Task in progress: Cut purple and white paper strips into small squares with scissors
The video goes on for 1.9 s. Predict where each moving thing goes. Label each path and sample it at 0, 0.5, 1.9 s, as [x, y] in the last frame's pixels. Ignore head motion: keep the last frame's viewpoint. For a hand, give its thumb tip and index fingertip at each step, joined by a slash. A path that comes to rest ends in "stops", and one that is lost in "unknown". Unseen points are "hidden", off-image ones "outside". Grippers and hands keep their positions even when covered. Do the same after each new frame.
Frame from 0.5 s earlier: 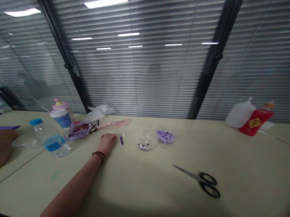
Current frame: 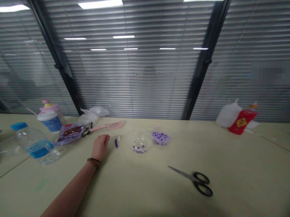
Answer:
long crinkled purple paper strip: hidden [112, 141] [151, 153]
left hand: [111, 139]/[110, 136] [116, 138]/[116, 144] [143, 163]/[141, 173]

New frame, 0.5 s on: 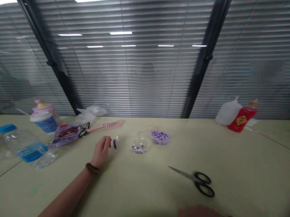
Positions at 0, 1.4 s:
long crinkled purple paper strip: [110, 142] [154, 157]
left hand: [114, 139]/[114, 145] [142, 165]/[141, 175]

